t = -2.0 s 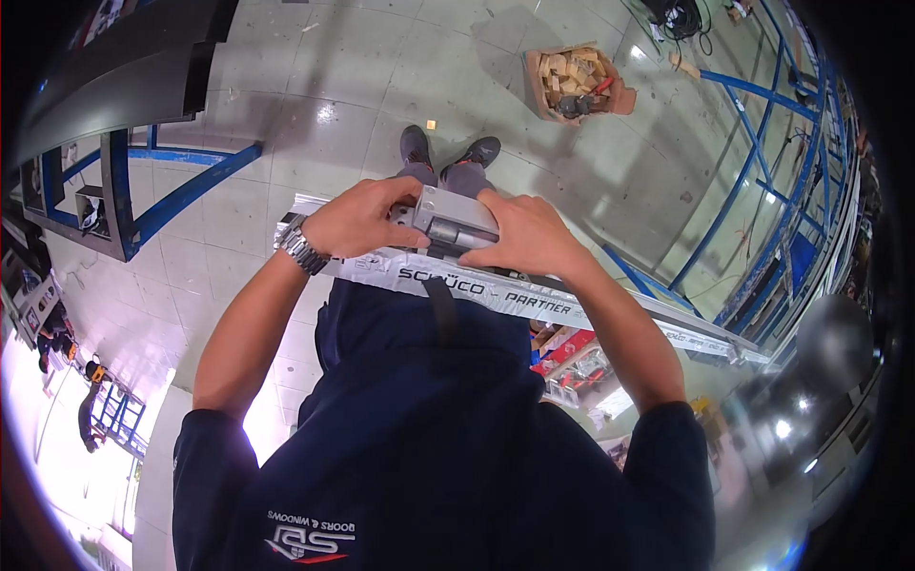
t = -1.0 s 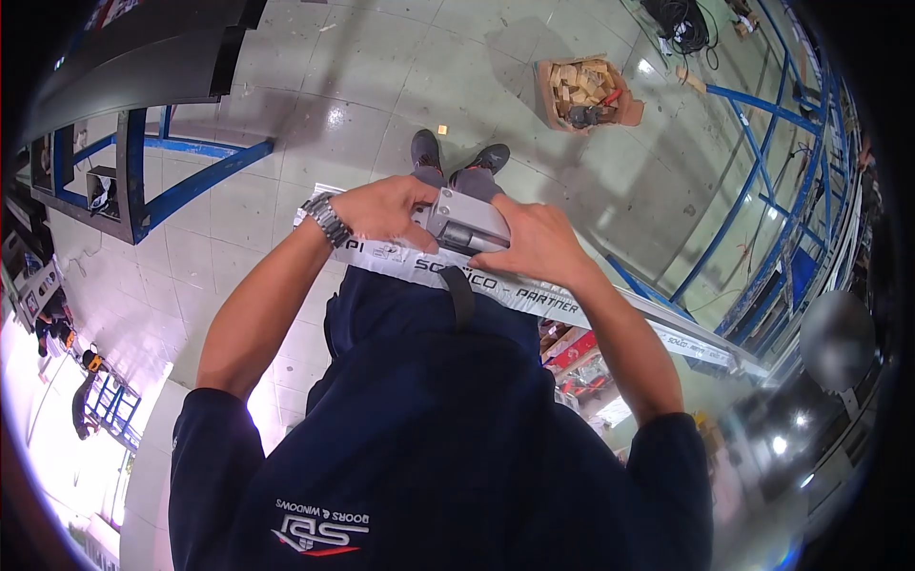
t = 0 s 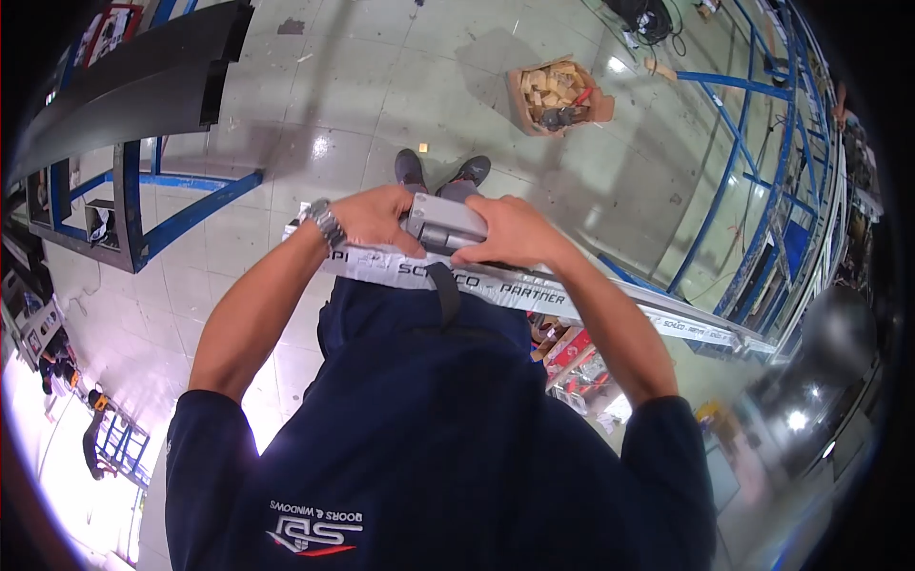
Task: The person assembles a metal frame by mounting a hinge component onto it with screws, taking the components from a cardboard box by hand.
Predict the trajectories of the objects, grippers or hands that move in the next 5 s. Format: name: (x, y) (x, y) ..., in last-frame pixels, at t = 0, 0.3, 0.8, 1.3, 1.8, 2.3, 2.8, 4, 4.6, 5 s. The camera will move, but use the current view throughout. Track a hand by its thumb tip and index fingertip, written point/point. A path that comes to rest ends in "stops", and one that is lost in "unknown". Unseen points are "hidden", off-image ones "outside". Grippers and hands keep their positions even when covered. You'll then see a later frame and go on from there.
silver and black metal hinge: (445, 226) (444, 226) (452, 229) (449, 258) (455, 270) (459, 274) stops
left hand: (420, 256)/(429, 233) (420, 258)/(433, 238) (414, 261)/(432, 232) (403, 243)/(434, 227) (431, 227)/(433, 228) (431, 228)/(432, 230) (432, 229)/(434, 231) (431, 228)/(435, 228) (413, 244)/(415, 225) (422, 219)/(413, 235)
right hand: (458, 262)/(476, 223) (457, 261)/(477, 222) (476, 256)/(489, 224) (478, 289)/(488, 247) (475, 323)/(476, 279) (474, 329)/(487, 286) (536, 312)/(525, 283) (533, 280)/(535, 253) (519, 274)/(515, 246) (515, 248)/(519, 255)

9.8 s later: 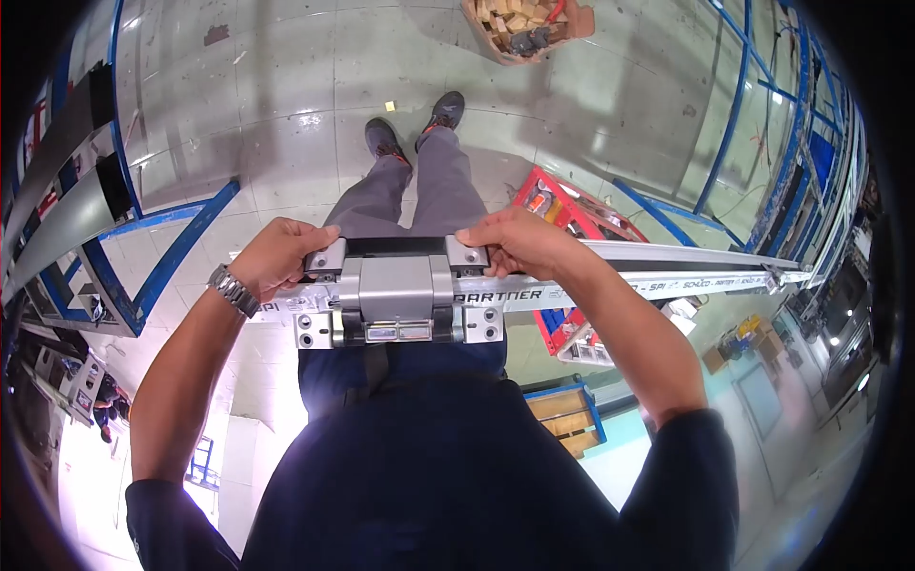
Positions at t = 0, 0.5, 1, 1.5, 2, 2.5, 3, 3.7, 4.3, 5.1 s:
silver and black metal hinge: (396, 287) (402, 283) (402, 270) (399, 272) (397, 276) (389, 288) (389, 296) (394, 298) (396, 323) (459, 285)
left hand: (337, 227)/(323, 258) (338, 228)/(324, 257) (334, 222)/(320, 255) (327, 223)/(319, 255) (355, 221)/(328, 237) (414, 254)/(374, 253) (390, 254)/(362, 252) (388, 261)/(361, 260) (356, 280)/(387, 230) (385, 273)/(410, 226)
right hand: (456, 233)/(477, 248) (456, 230)/(472, 246) (458, 223)/(477, 239) (466, 225)/(474, 246) (471, 235)/(471, 251) (469, 229)/(471, 253) (465, 270)/(485, 258) (471, 335)/(477, 320) (537, 341)/(551, 313) (435, 327)/(443, 266)

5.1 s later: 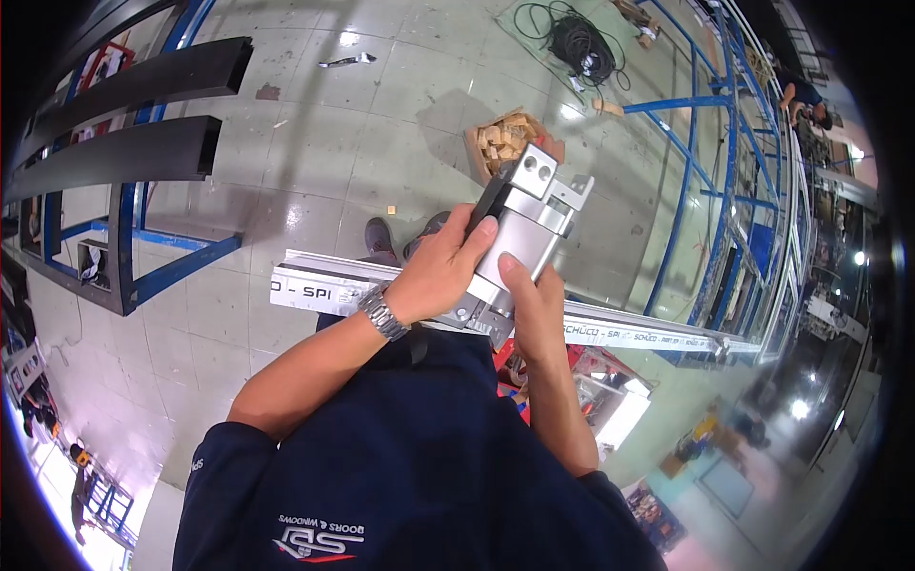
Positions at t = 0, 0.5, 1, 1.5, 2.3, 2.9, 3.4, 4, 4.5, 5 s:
silver and black metal hinge: (515, 246) (511, 246) (493, 224) (491, 218) (486, 245) (460, 249) (465, 246) (484, 278) (490, 276) (490, 289)
left hand: (488, 222)/(483, 223) (486, 224)/(490, 218) (489, 229)/(481, 198) (487, 233)/(477, 196) (445, 200)/(484, 211) (414, 189)/(464, 208) (437, 215)/(455, 221) (477, 267)/(448, 254) (467, 253)/(460, 236) (467, 265)/(456, 246)
right hand: (506, 259)/(499, 246) (505, 275)/(515, 249) (484, 307)/(497, 279) (489, 301)/(508, 271) (483, 323)/(491, 286) (457, 336)/(474, 291) (467, 297)/(492, 258) (532, 220)/(523, 202) (518, 243)/(523, 210) (508, 259)/(526, 226)

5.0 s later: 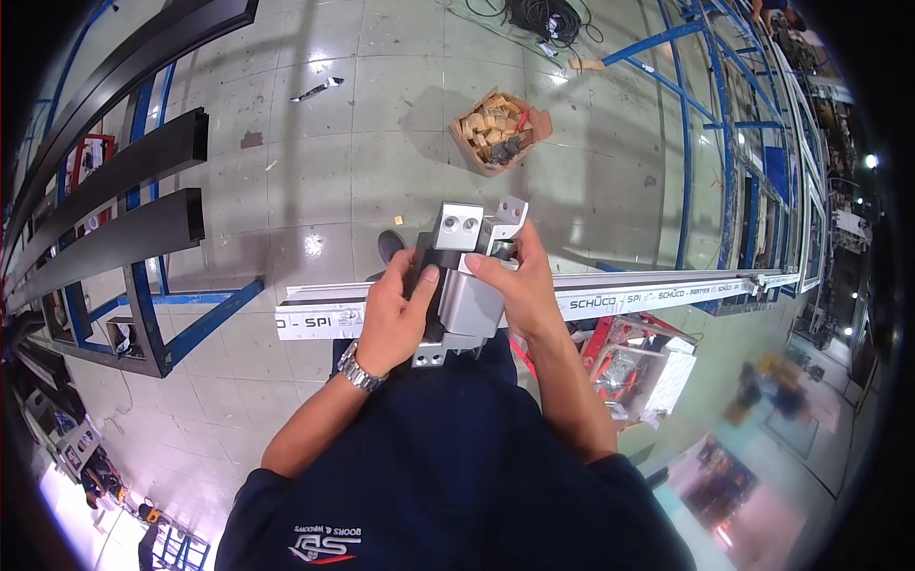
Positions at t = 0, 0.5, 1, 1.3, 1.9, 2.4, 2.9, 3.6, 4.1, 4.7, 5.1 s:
silver and black metal hinge: (465, 288) (473, 286) (471, 280) (462, 281) (432, 279) (428, 292) (419, 286) (421, 284) (420, 278) (425, 272) (431, 289)
left hand: (434, 271)/(425, 253) (456, 335)/(430, 252) (444, 327)/(415, 236) (447, 328)/(405, 231) (435, 270)/(412, 244) (411, 260)/(418, 254) (385, 245)/(409, 250) (382, 247)/(413, 248) (383, 241)/(408, 245) (437, 232)/(431, 240) (466, 259)/(449, 256)
right hand: (470, 255)/(488, 215) (476, 245)/(494, 216) (472, 233)/(478, 200) (459, 234)/(472, 200) (436, 231)/(455, 191) (426, 287)/(434, 255) (412, 342)/(437, 248) (418, 323)/(435, 264) (437, 303)/(462, 250) (437, 300)/(441, 287) (440, 321)/(439, 322)

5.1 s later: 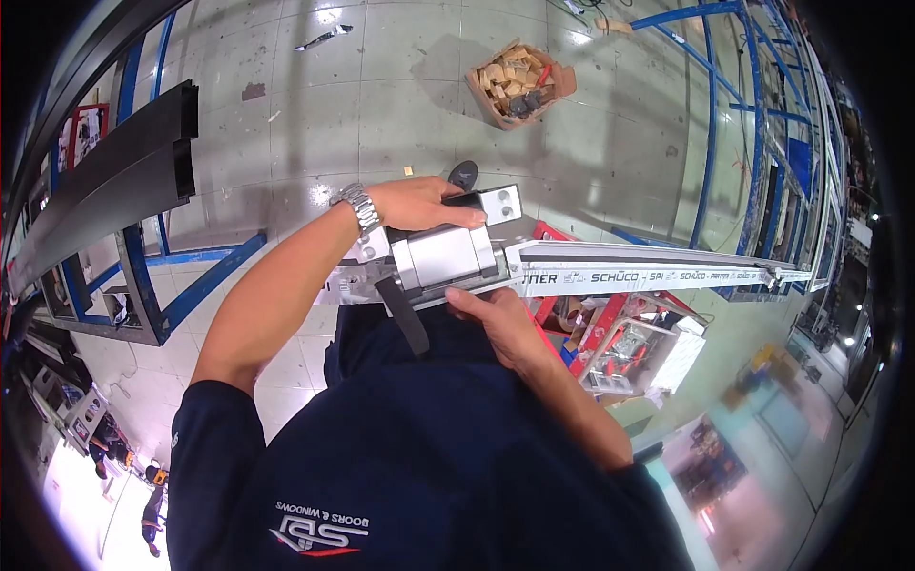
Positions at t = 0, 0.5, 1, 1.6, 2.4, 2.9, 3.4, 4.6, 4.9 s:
silver and black metal hinge: (442, 253) (450, 270) (451, 272) (451, 266) (449, 262) (438, 267) (443, 268) (439, 280) (438, 280)
left hand: (484, 222)/(463, 216) (497, 251)/(465, 233) (461, 243)/(438, 220) (389, 229)/(385, 235) (390, 217)/(390, 220) (379, 220)/(378, 225) (384, 226)/(382, 234) (349, 290)/(379, 231) (358, 302)/(380, 232)
right hand: (450, 291)/(449, 289) (510, 231)/(507, 212) (516, 242)/(509, 240) (515, 225)/(508, 228) (503, 214)/(501, 228) (487, 218)/(488, 233) (485, 221)/(491, 238) (488, 239)/(493, 247) (498, 270)/(489, 230)

